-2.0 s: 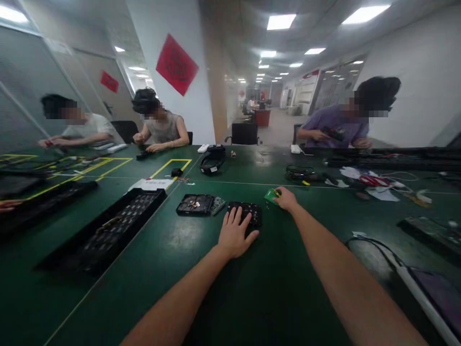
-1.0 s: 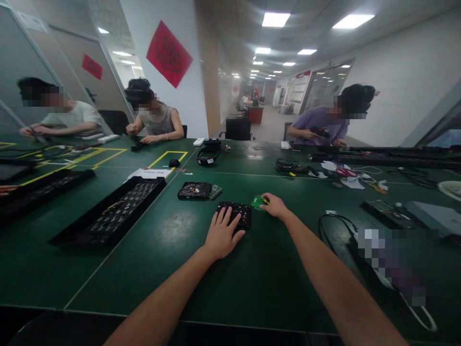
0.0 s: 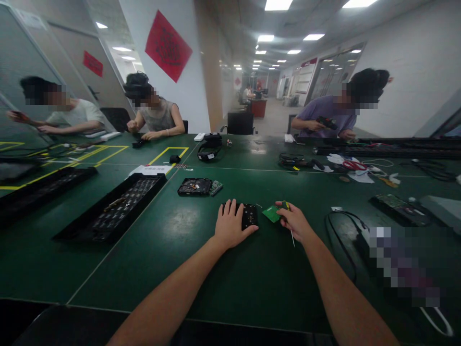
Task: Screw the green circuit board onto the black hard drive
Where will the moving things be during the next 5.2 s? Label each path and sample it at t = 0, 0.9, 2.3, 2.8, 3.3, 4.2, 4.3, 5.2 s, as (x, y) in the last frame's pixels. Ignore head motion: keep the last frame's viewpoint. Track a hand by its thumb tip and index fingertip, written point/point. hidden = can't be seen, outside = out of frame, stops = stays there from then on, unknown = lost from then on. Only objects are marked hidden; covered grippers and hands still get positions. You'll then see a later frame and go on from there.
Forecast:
black hard drive: (241, 216) (255, 206) (240, 216) (240, 216) (240, 216) (258, 215) stops
green circuit board: (272, 213) (283, 202) (279, 202) (278, 203) (273, 203) (269, 209) (267, 209) (264, 212)
yellow and black screwdriver: (290, 220) (297, 214) (292, 213) (292, 213) (292, 215) (289, 219) (287, 219) (283, 218)
left hand: (258, 225)/(244, 203) (273, 216)/(261, 195) unknown
right hand: (277, 209)/(277, 201) (288, 200)/(293, 199) (285, 203)/(288, 198) (283, 201)/(287, 198) (282, 203)/(286, 201) (274, 207)/(275, 200) (272, 209)/(274, 200) (268, 211)/(270, 203)

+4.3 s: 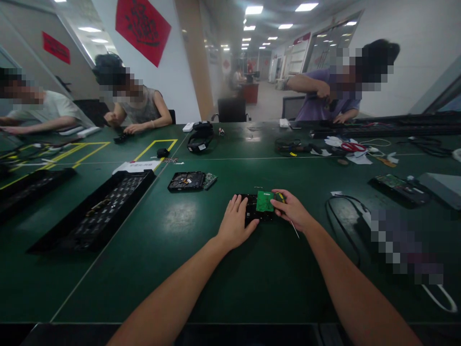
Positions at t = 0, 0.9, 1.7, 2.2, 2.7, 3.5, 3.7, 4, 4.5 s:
left hand: (257, 219)/(249, 198) (253, 219)/(254, 204) (254, 221)/(256, 207) stops

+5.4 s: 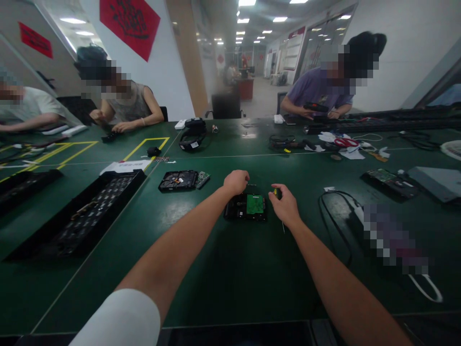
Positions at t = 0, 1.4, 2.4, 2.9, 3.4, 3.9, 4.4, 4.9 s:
black hard drive: (246, 208) (246, 208) (245, 208) (239, 222) (240, 228) (251, 212) (250, 211) (252, 215)
green circuit board: (255, 204) (255, 204) (255, 204) (241, 209) (239, 213) (244, 200) (243, 200) (244, 209)
left hand: (246, 181)/(248, 180) (264, 187)/(264, 192) (253, 195)/(259, 188) (242, 236)/(237, 213) (224, 251)/(233, 213) (258, 242)/(246, 209) (246, 220)/(243, 197) (250, 230)/(244, 208)
right hand: (271, 191)/(272, 185) (267, 190)/(267, 188) (271, 188)/(271, 190) (269, 190)/(268, 191) (265, 192)/(265, 193) (262, 197)/(261, 198) (264, 198)/(261, 200) (258, 200)/(257, 202)

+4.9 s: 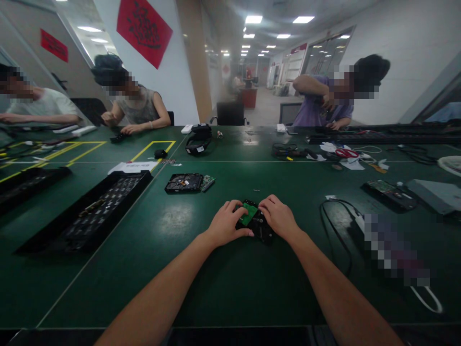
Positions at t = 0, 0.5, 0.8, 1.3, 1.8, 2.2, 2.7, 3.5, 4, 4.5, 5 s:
left hand: (254, 234)/(249, 213) (255, 234)/(251, 211) (255, 233)/(251, 211) (255, 233)/(251, 211) (254, 233)/(251, 211) (255, 233)/(251, 211) (255, 233)/(251, 211) (254, 232)/(252, 210) (248, 231)/(250, 211) (250, 230)/(251, 210) (250, 223)/(251, 210)
right hand: (262, 206)/(260, 208) (259, 206)/(258, 207) (259, 207)/(258, 209) (262, 209)/(258, 209) (259, 212)/(258, 211) (258, 212)/(257, 212) (261, 210)/(257, 207) (281, 196)/(280, 190) (278, 196)/(281, 193) (279, 195)/(281, 192) (282, 193)/(284, 192)

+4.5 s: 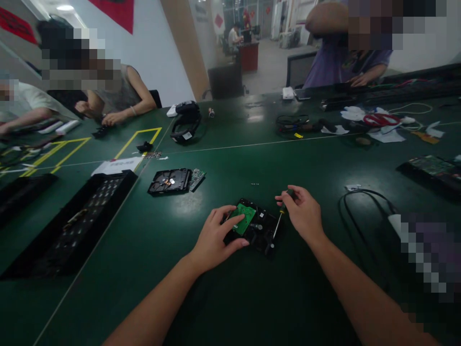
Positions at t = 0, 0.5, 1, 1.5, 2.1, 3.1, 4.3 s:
yellow and black screwdriver: (283, 210) (285, 208) (289, 207) (291, 206) (290, 206) (277, 189) (279, 192)
left hand: (245, 240)/(245, 215) (245, 233)/(245, 215) (244, 230)/(245, 214) (242, 230)/(245, 214) (245, 230)/(244, 215) (251, 237)/(252, 219) (266, 257)/(251, 216)
right hand: (282, 192)/(286, 185) (286, 190)/(290, 185) (288, 189)/(292, 185) (289, 189)/(294, 185) (291, 187)/(296, 187) (271, 191)/(292, 167) (271, 194)/(286, 170)

